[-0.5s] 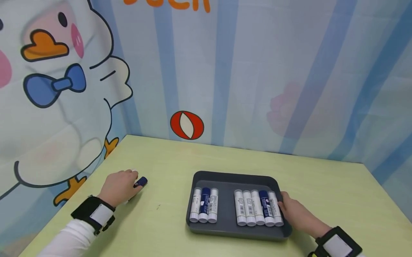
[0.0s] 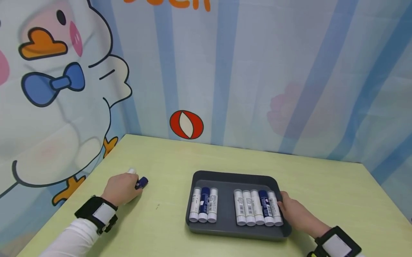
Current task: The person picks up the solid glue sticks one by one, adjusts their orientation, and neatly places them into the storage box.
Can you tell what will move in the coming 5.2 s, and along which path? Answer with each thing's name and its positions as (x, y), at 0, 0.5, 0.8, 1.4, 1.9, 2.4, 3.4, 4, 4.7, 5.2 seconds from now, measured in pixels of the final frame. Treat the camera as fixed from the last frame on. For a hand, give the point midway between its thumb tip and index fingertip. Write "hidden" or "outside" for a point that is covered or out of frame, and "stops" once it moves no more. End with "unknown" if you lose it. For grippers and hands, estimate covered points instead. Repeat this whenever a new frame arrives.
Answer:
dark blue glue stick: (136, 188) (146, 188) (164, 180) (207, 194) (222, 200) (220, 206) stops
left hand: (143, 184) (154, 180) (171, 171) (211, 178) (224, 185) (226, 185) (226, 187) (220, 183) (188, 172) (182, 174)

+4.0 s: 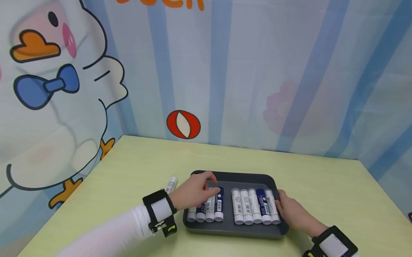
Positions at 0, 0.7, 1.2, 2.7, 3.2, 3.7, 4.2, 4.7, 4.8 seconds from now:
white glue stick: (170, 188) (170, 188) (170, 188) (179, 188) (181, 175) (214, 192) (229, 201) (231, 205) (231, 206)
left hand: (217, 183) (185, 173) (179, 175) (181, 184) (184, 169) (212, 181) (227, 187) (228, 187) (229, 190)

